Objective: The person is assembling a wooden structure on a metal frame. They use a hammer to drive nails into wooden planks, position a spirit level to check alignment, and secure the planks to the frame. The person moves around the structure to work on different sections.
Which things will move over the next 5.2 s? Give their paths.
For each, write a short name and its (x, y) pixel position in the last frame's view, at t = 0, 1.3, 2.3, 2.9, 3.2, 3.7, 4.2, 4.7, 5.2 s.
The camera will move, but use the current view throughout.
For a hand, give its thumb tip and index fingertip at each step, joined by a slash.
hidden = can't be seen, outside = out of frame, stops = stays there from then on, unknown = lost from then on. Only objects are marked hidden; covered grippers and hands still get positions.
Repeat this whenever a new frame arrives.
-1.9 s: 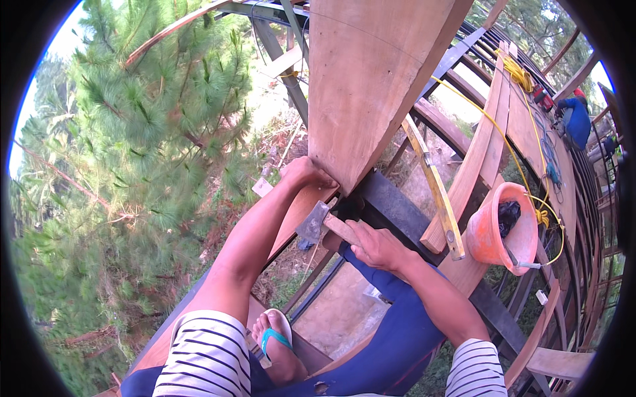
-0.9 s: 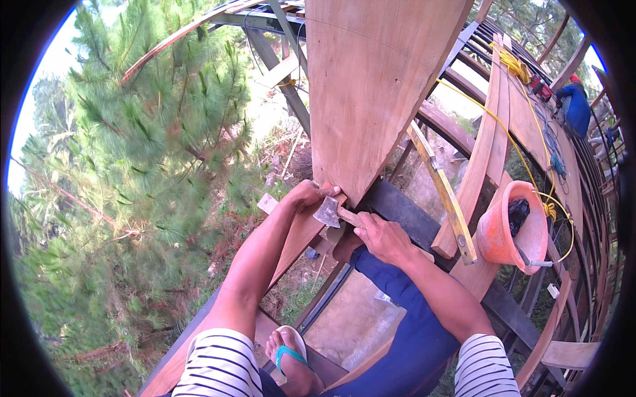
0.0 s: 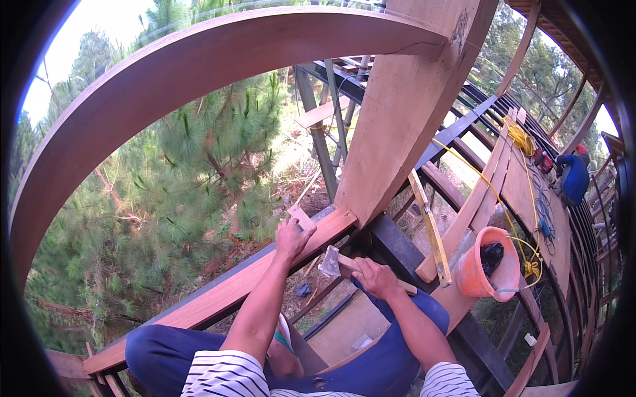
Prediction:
hatchet with wooden handle: (348, 264) (340, 241) (356, 194) (343, 226) (341, 236) (331, 260) (345, 259) (356, 236) (328, 253)
left hand: (315, 228)/(296, 222) (310, 257)/(296, 239) (309, 256)/(296, 238) (309, 258)/(294, 239) (308, 261)/(294, 243) (298, 259)/(285, 243) (307, 261)/(292, 243) stops
right hand: (354, 274)/(358, 260) (351, 253)/(348, 239) (350, 191)/(348, 191) (355, 245)/(356, 226) (362, 255)/(363, 239) (353, 265)/(352, 254) (361, 259)/(363, 251) (370, 256)/(374, 246) (349, 260)/(352, 254)

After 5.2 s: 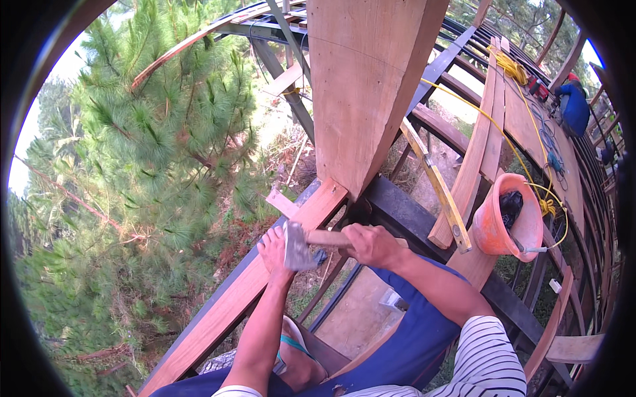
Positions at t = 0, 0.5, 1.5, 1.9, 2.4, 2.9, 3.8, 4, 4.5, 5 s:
hatchet with wooden handle: (322, 240) (330, 290) (331, 225) (318, 238) (321, 266) (354, 203) (312, 251) (353, 202) (318, 230) (335, 278)
right hand: (349, 244)/(351, 236) (345, 259)/(346, 250) (355, 237)/(358, 228) (345, 247)/(347, 238) (346, 260)/(349, 249) (359, 222)/(374, 216) (329, 264)/(343, 247) (362, 219)/(377, 221) (332, 246)/(348, 235) (348, 260)/(356, 240)

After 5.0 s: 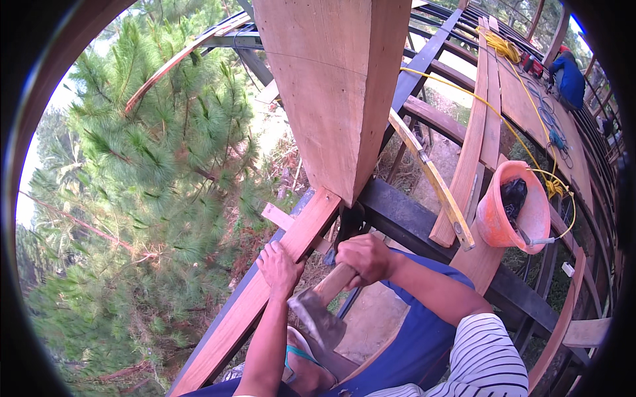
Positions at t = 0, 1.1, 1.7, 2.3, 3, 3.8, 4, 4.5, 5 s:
hatchet with wooden handle: (329, 291) (327, 263) (301, 250) (350, 204) (351, 209) (455, 296) (451, 290) (446, 294) (455, 292)
left hand: (303, 260)/(278, 247) (304, 260)/(277, 247) (302, 260)/(277, 247) (301, 258)/(278, 246) (300, 261)/(277, 247) (407, 230)/(398, 214) (508, 212)/(509, 208) (504, 212)/(504, 215) (508, 223)/(505, 222)
right hand: (339, 272)/(348, 250) (340, 261)/(349, 243) (326, 253)/(343, 240) (346, 229)/(364, 227) (345, 232)/(362, 232) (445, 307)/(443, 311) stops

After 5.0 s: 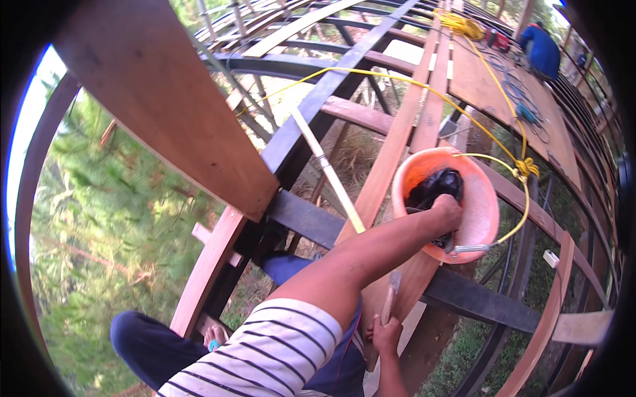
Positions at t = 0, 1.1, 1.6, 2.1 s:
hatchet with wooden handle: (389, 302) (399, 296) (410, 286) (382, 258)
left hand: (448, 222)/(447, 220) (263, 230)/(266, 231) (261, 226)/(262, 225) (258, 226)/(262, 220)
right hand: (375, 315)/(375, 320) (389, 307)/(392, 314) (400, 305)/(404, 305) (356, 293)/(381, 274)

